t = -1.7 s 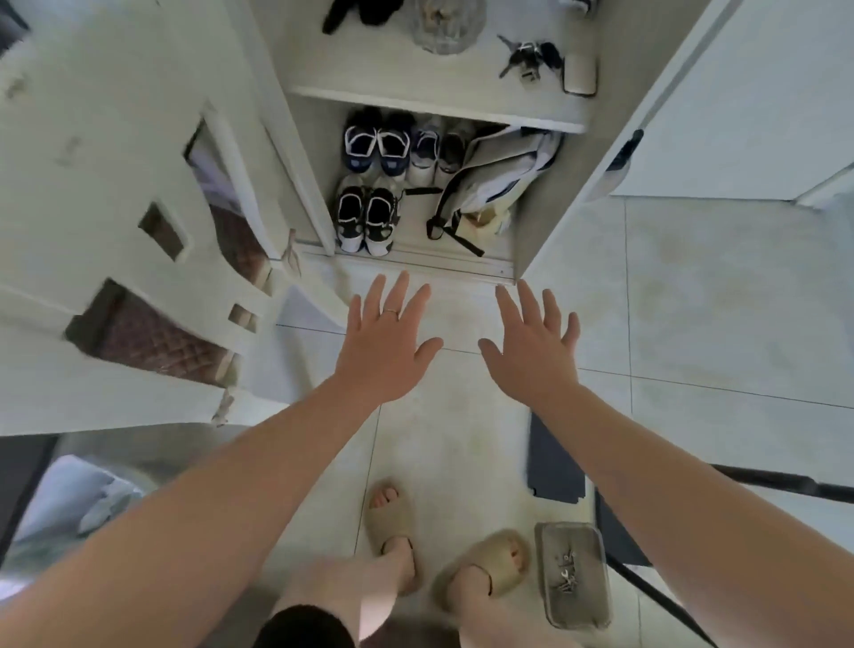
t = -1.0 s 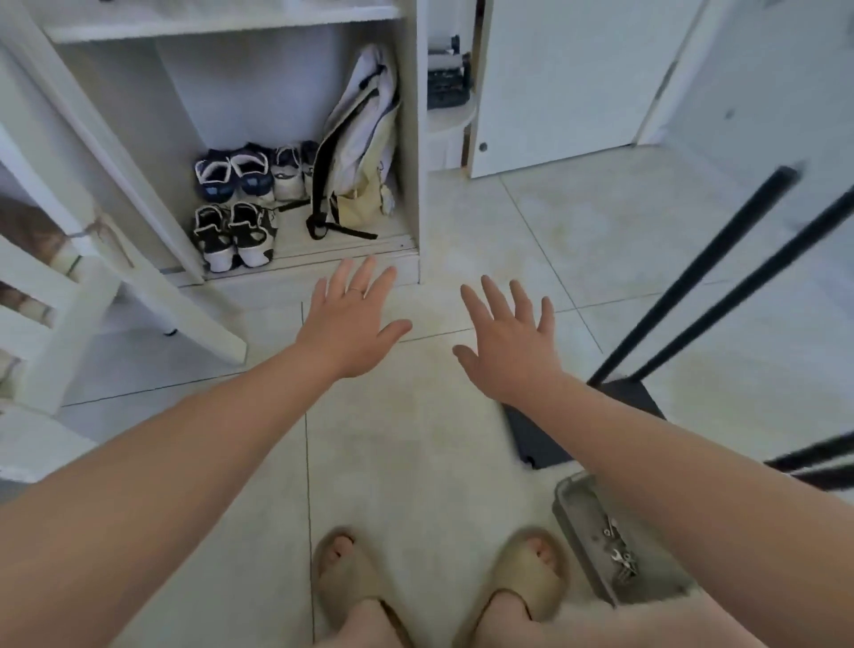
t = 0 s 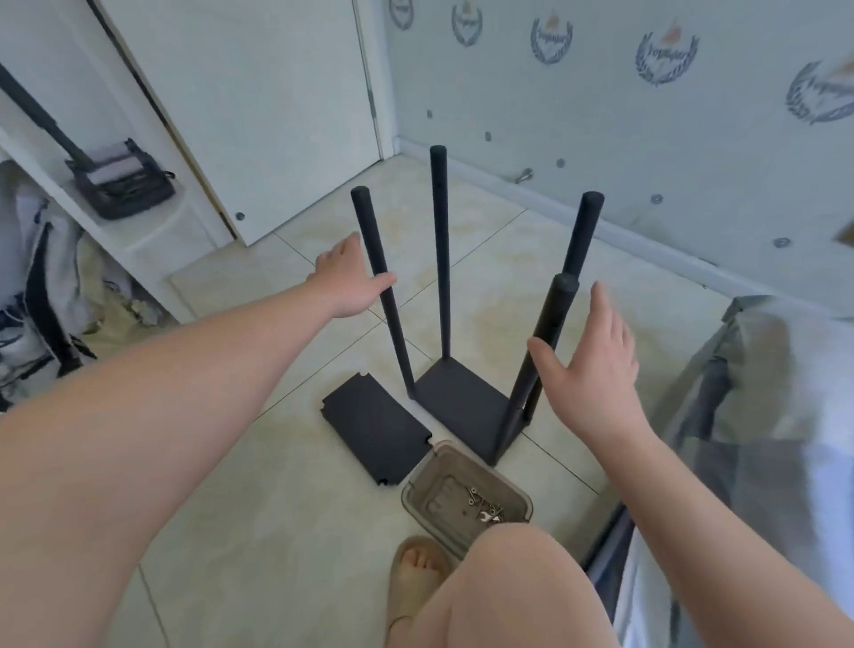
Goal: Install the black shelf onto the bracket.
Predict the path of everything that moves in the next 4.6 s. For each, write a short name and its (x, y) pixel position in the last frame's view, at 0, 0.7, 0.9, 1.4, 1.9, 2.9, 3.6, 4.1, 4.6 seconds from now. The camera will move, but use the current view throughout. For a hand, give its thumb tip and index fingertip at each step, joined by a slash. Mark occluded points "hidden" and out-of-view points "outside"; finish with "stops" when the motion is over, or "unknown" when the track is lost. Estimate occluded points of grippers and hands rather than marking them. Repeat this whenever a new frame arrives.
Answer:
black four-pole rack frame: (474, 341) (469, 332) (437, 306) (238, 385) (85, 556) (62, 586) (17, 613) stops
left hand: (392, 273)/(354, 236) (381, 259)/(378, 244) (326, 244)/(319, 227) outside outside outside (301, 535)/(293, 524) (364, 464)/(347, 464) (369, 462)/(363, 455)
right hand: (536, 338)/(598, 283) (519, 322)/(525, 316) (492, 305)/(500, 297) (245, 383)/(242, 365) (67, 486)/(50, 472) (127, 492)/(130, 469) (344, 448)/(339, 409) (392, 427)/(390, 398) (385, 424)/(392, 412)

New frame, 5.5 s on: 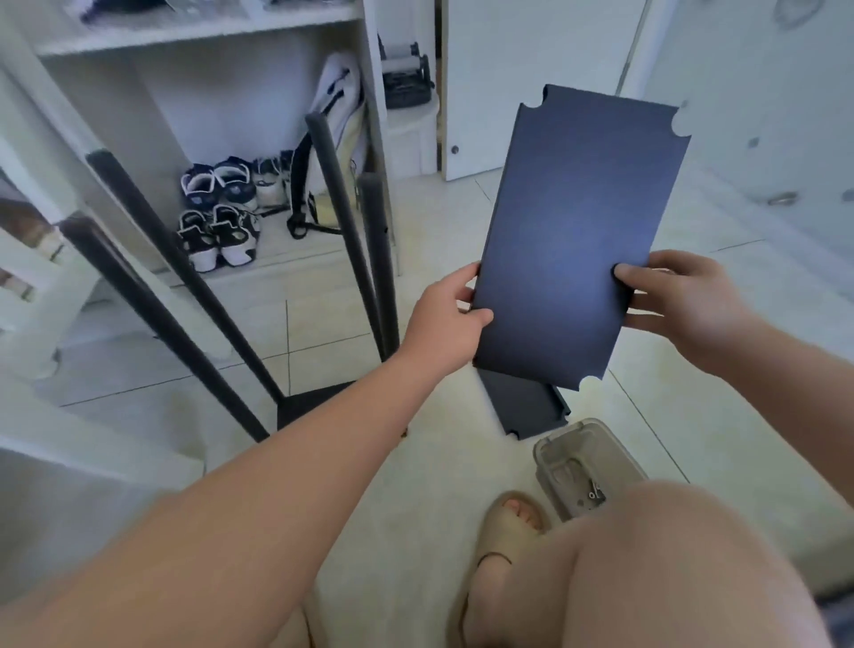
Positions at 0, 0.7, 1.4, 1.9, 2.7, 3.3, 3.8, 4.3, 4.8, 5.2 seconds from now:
black notched shelf panel: (580, 234) (311, 48) (250, 72) (277, 141) (280, 153) (288, 147) (263, 157) (260, 175) (288, 228) (286, 239)
left hand: (481, 309)/(489, 254) (92, 150)/(75, 116) (152, 115)/(174, 128) (175, 142)/(177, 154) (167, 168)/(172, 177) (173, 161)/(187, 173) (141, 176)/(150, 182) (147, 193)/(146, 197) (188, 247)/(190, 264) (205, 275)/(206, 285)
right hand: (616, 269)/(617, 270) (297, 106)/(329, 132) (226, 108)/(233, 122) (254, 137)/(259, 145) (243, 158)/(250, 164) (254, 151)/(257, 157) (223, 165)/(229, 172) (225, 192)/(234, 199) (249, 241)/(257, 248) (264, 265)/(268, 274)

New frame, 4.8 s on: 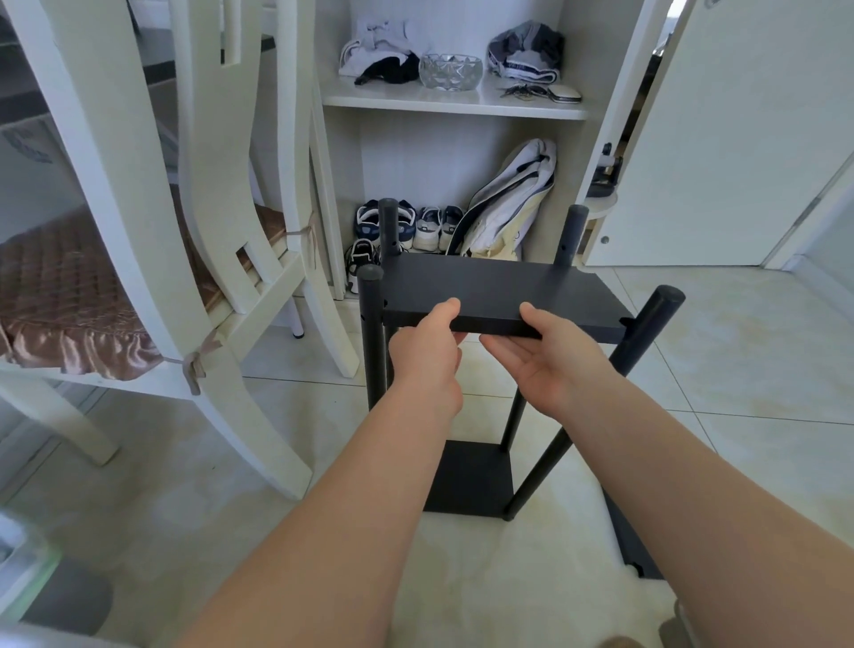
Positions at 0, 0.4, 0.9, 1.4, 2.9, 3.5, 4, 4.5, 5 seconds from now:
black four-pole rack frame: (483, 414) (483, 414) (483, 414) (483, 414) (480, 410) (481, 418) (481, 420) (477, 418) (457, 435)
black notched shelf panel: (500, 294) (491, 303) (480, 311) stops
left hand: (456, 303)/(438, 313) (452, 328)/(438, 334) (442, 337)/(436, 344) (438, 342)/(433, 346) (438, 330)/(433, 335) (440, 328)/(433, 334) (443, 329)/(437, 334) (435, 330)/(429, 335) (436, 334)/(431, 338)
right hand: (511, 312)/(506, 317) (508, 335)/(500, 341) (524, 337)/(516, 344) (565, 311)/(563, 336) (585, 243)/(577, 228) (648, 325)/(645, 312) (609, 310)/(625, 308) (618, 312)/(619, 310) (561, 344)/(546, 370)

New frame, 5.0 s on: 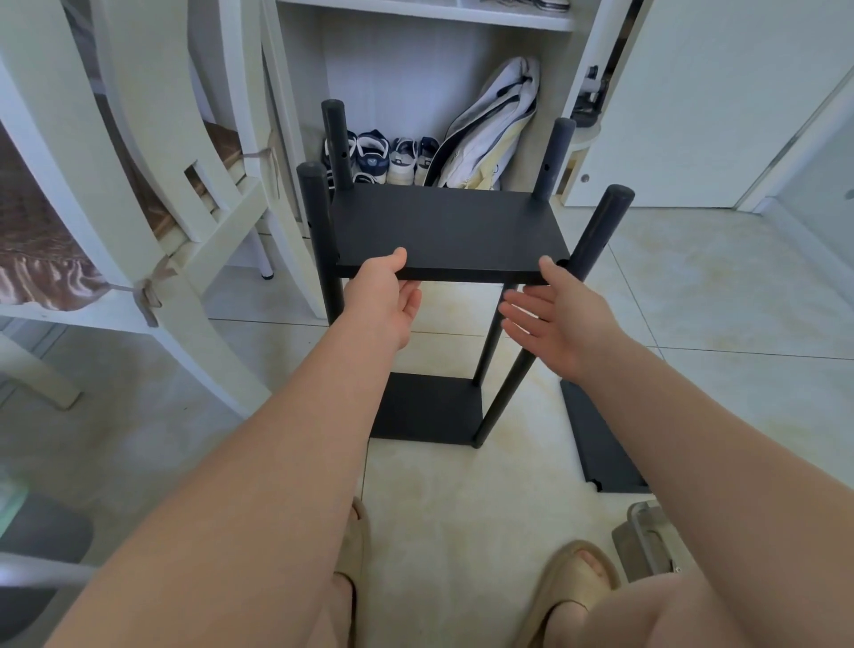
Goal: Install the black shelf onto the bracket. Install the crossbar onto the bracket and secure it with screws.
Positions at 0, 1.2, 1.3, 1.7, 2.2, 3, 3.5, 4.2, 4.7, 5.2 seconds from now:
black four-pole rack frame: (447, 341) (447, 341) (447, 341) (447, 341) (425, 349) (447, 329) (502, 334) (500, 346) (492, 351) (484, 351)
black notched shelf panel: (447, 231) (436, 317) (435, 317) (435, 324) (438, 320) (449, 315) (484, 350) (497, 376) (494, 371) (488, 353)
left hand: (408, 256)/(403, 262) (391, 346)/(387, 344) (385, 346)/(382, 353) (383, 344)/(366, 375) (361, 318)/(349, 314) (379, 294)/(371, 280) (475, 300)/(470, 275) (525, 353)/(507, 314) (500, 350)/(497, 356) (495, 348)/(485, 339)

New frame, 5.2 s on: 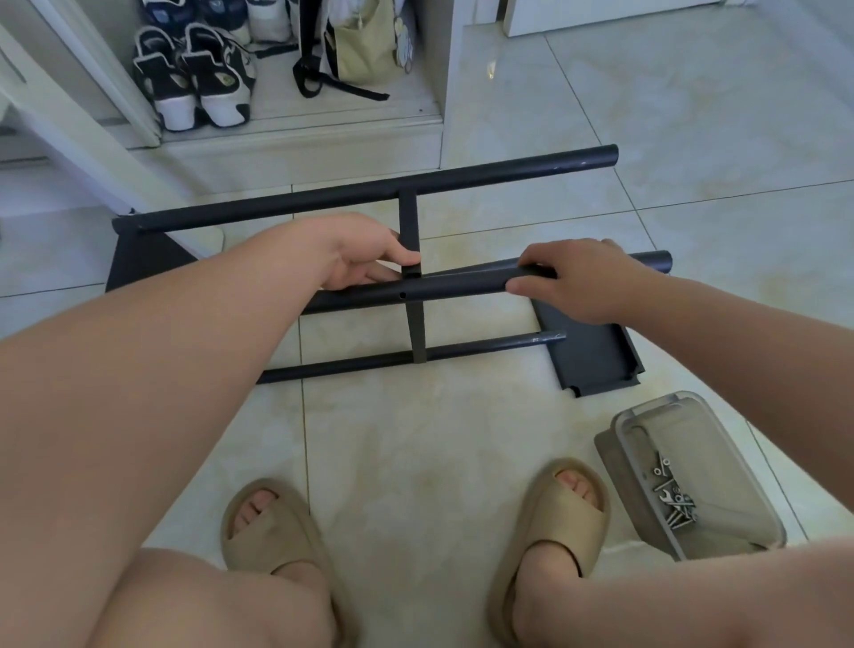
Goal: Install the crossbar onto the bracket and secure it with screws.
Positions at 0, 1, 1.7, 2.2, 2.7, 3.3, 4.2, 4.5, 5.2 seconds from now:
black four-pole rack frame: (394, 281) (393, 291) (387, 293) (359, 299) (462, 293) (441, 294) (381, 296) (380, 292) (376, 305)
black notched shelf panel: (412, 274) (414, 278) (401, 284) (378, 290) (477, 287) (462, 284) (409, 284) (407, 283) (406, 290)
left hand: (417, 267)/(407, 253) (423, 277)/(414, 263) (408, 275)/(406, 272) (387, 286)/(376, 281) (508, 274)/(492, 275) (479, 280)/(470, 277) (418, 283)/(406, 284) (419, 278)/(399, 288) (551, 291)/(552, 279)
right hand: (507, 272)/(524, 279) (506, 298)/(520, 299) (505, 282)/(513, 289) (479, 292)/(487, 297) (604, 289)/(608, 294) (574, 291)/(581, 291) (511, 278)/(519, 287) (511, 276)/(519, 289) (645, 354)/(641, 320)

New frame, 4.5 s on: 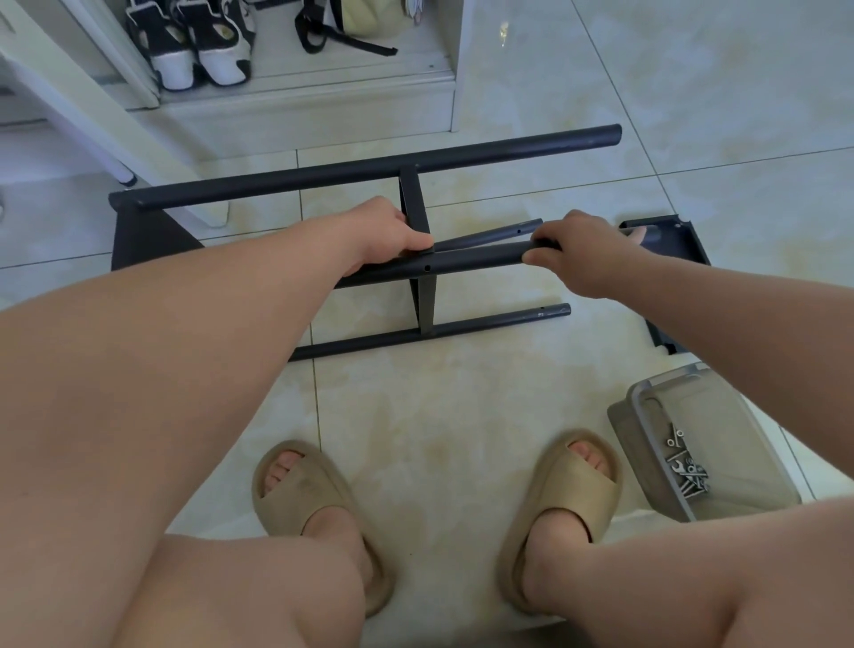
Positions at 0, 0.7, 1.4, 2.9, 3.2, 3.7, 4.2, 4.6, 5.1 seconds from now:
black four-pole rack frame: (394, 257) (388, 264) (349, 238) (349, 238) (349, 238) (349, 238) (369, 263) (381, 261) (385, 264)
translucent plastic hardware box: (703, 446) (703, 446) (703, 446) (704, 411) (705, 410) (687, 425) stops
silver screw: hidden hidden hidden (658, 397) (667, 389) (621, 324) (441, 263) (434, 264) (432, 265)
left hand: (433, 242)/(412, 253) (575, 252)/(576, 240) (672, 383)/(650, 368) (642, 388)/(633, 388) (649, 383)/(626, 380) (511, 361)/(485, 361) (371, 236)/(375, 245) (401, 229)/(389, 256) (437, 234)/(415, 266)
right hand: (530, 240)/(537, 254) (669, 320)/(666, 286) (715, 421)/(698, 421) (662, 405)/(671, 402) (672, 397)/(676, 400) (632, 323)/(628, 323) (457, 264)/(452, 266) (455, 264)/(447, 266) (442, 273)/(440, 276)

